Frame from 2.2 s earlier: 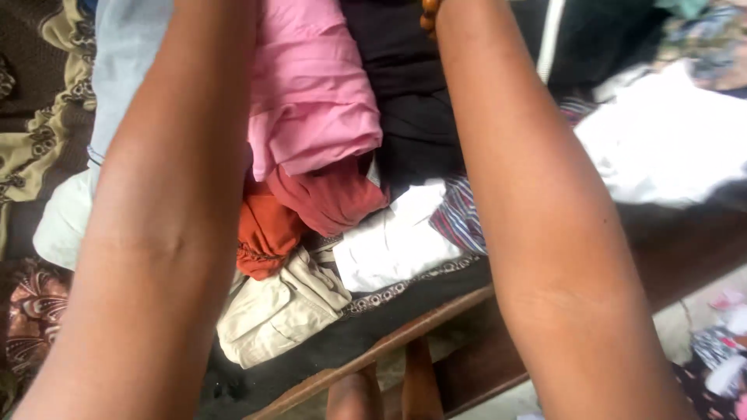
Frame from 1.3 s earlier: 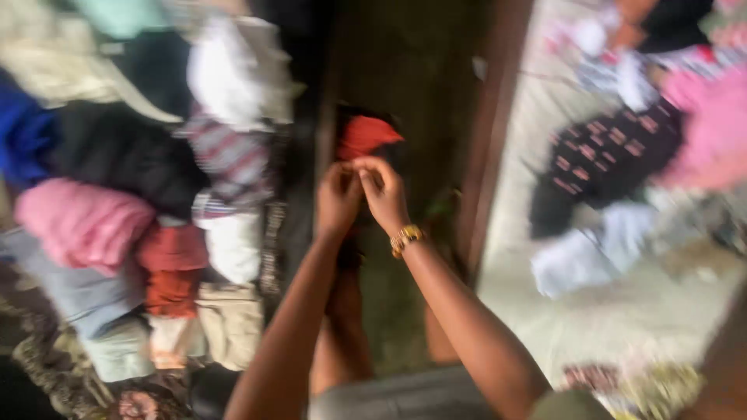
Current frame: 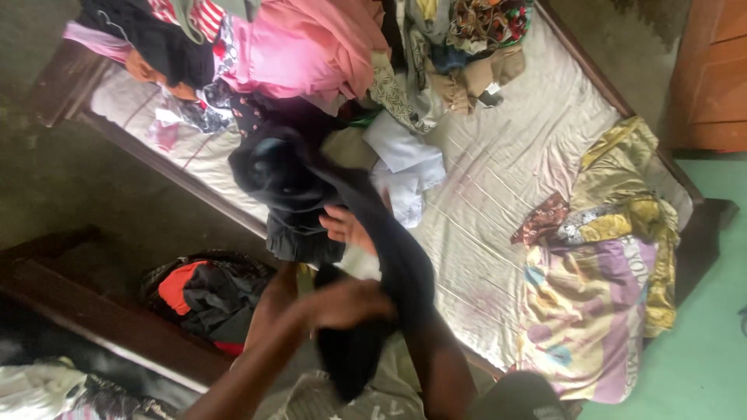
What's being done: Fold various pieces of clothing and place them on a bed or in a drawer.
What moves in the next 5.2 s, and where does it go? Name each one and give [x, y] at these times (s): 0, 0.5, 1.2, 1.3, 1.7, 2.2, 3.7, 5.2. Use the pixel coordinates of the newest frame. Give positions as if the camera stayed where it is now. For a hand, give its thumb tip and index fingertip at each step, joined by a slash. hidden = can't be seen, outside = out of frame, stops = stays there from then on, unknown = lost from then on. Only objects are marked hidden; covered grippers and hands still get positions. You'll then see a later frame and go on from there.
black trousers with teal waistband: [350, 222] [312, 154] [292, 223] [287, 227] [356, 258] [386, 201] [389, 209] [496, 221]
left hand: [383, 302]/[381, 298] [255, 120]/[298, 127] [317, 221]/[347, 197] [316, 183]/[363, 174] [385, 261]/[368, 219] [370, 165]/[355, 117] [276, 135]/[252, 82] [517, 188]/[502, 150]
right hand: [361, 202]/[340, 199] [345, 330]/[348, 310] [432, 190]/[391, 202] [445, 228]/[382, 228] [376, 211]/[373, 198] [468, 205]/[483, 183] [559, 194]/[582, 152] [611, 195]/outside

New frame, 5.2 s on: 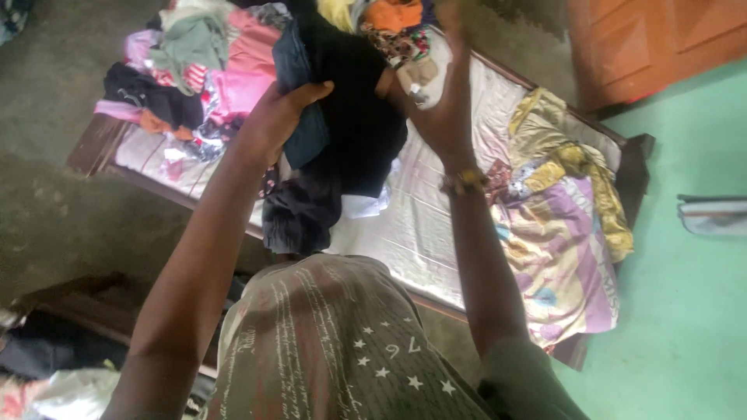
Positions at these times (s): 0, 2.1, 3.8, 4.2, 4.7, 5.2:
black trousers with teal waistband: [344, 117] [334, 139] [333, 138] [349, 141] [338, 147] [331, 153]
left hand: [330, 84]/[334, 75] [302, 96]/[300, 101] [311, 102]/[328, 114] [298, 123]/[296, 124] [312, 115]/[303, 103] [318, 113]/[294, 102]
right hand: [392, 76]/[463, 16] [385, 124]/[419, 84] [344, 175]/[348, 100] [370, 116]/[381, 104] [345, 145]/[365, 129] [338, 150]/[348, 122]

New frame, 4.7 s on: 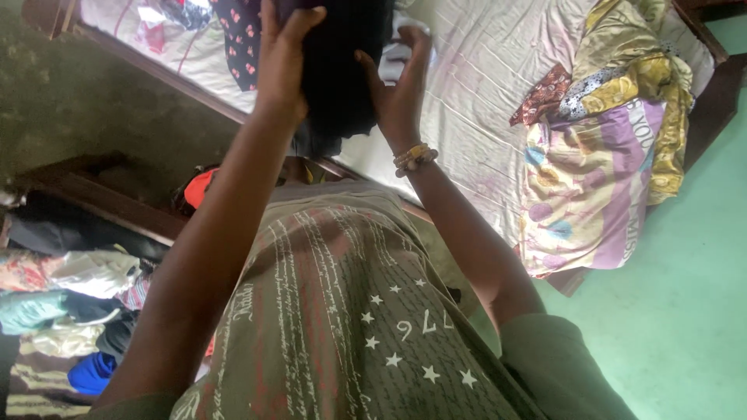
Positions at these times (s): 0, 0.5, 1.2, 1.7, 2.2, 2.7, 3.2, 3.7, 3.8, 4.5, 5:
black trousers with teal waistband: [344, 64] [339, 73] [231, 152] [214, 308] [255, 402] [278, 418] [288, 398] [283, 373] [286, 368] [292, 355] [292, 355]
left hand: [312, 12]/outside [321, 11]/outside [103, 152]/[119, 133] [132, 346]/[153, 329] outside outside [277, 419]/[291, 411] [301, 387]/[305, 382] [303, 379]/[305, 376] [315, 415]/[316, 407] [308, 395]/[310, 405]
right hand: [354, 63]/[382, 40] [344, 70]/[362, 28] [214, 133]/[207, 126] [158, 306]/[174, 311] [245, 411]/[229, 401] outside/[261, 418] [272, 416]/[258, 415] [284, 393]/[261, 391] [284, 390]/[262, 388] [311, 415]/outside [291, 390]/[287, 397]

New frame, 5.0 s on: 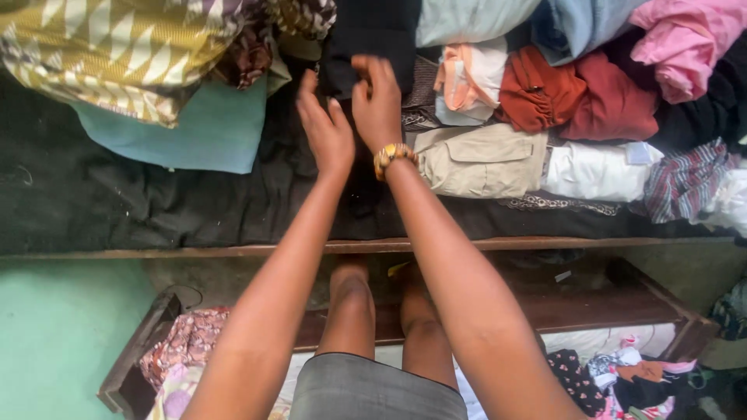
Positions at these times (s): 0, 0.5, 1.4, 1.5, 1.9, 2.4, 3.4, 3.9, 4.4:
black shorts: [544, 298] [544, 298] [544, 298] [588, 282] [604, 299] [644, 419] outside outside outside
left hand: [325, 98]/[296, 75] [549, 251]/[548, 228] [603, 307]/[604, 291] [584, 294]/[582, 279] [659, 340]/[627, 338] outside outside outside outside
right hand: [362, 83]/[354, 59] [535, 241]/[535, 232] [611, 318]/[619, 318] [605, 312]/[615, 316] [612, 342]/[626, 338] outside outside outside outside

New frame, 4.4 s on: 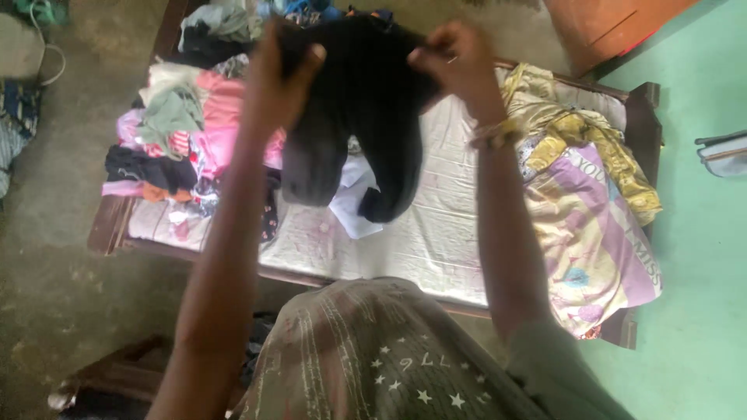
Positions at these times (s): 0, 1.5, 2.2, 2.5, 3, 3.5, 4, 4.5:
black shorts: [353, 99] [365, 117] [384, 122] [353, 138] [381, 142] [350, 166] [364, 151] [379, 165]
left hand: [319, 50]/[295, 36] [343, 67]/[355, 67] [341, 119]/[349, 94] [324, 108]/[339, 115] [352, 140]/[353, 121] [325, 124]/[321, 136] [346, 134]/[353, 134] [375, 150]/[355, 135]

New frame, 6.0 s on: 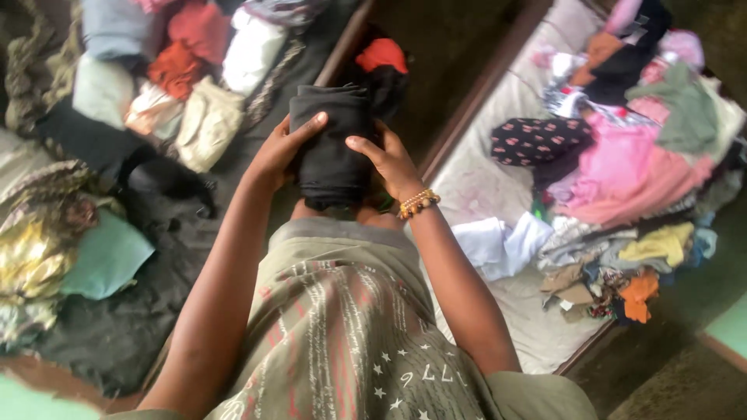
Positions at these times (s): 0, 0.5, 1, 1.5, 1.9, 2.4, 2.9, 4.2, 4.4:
black shorts: [333, 146] [266, 82] [249, 76] [238, 43] [238, 43] [238, 43] [238, 43] hidden hidden
black garment with pink floral print: [537, 140] [537, 140] [537, 140] [537, 140] [537, 140] [470, 129] [445, 154] [534, 200] [549, 191]
left hand: [319, 116]/[323, 111] [230, 70]/[210, 51] [223, 72]/[202, 47] [345, 91]/[351, 77] [425, 145]/[431, 130] [465, 126]/[464, 130] [429, 138]/[423, 151] [558, 189]/[558, 188] [559, 179]/[567, 179]
right hand: [353, 140]/[352, 119] [259, 64]/[271, 62] [248, 73]/[265, 69] [348, 95]/[350, 92] [435, 153]/[436, 154] [482, 161]/[476, 161] [444, 180]/[444, 173] [563, 231]/[576, 227] [595, 245]/[612, 242]

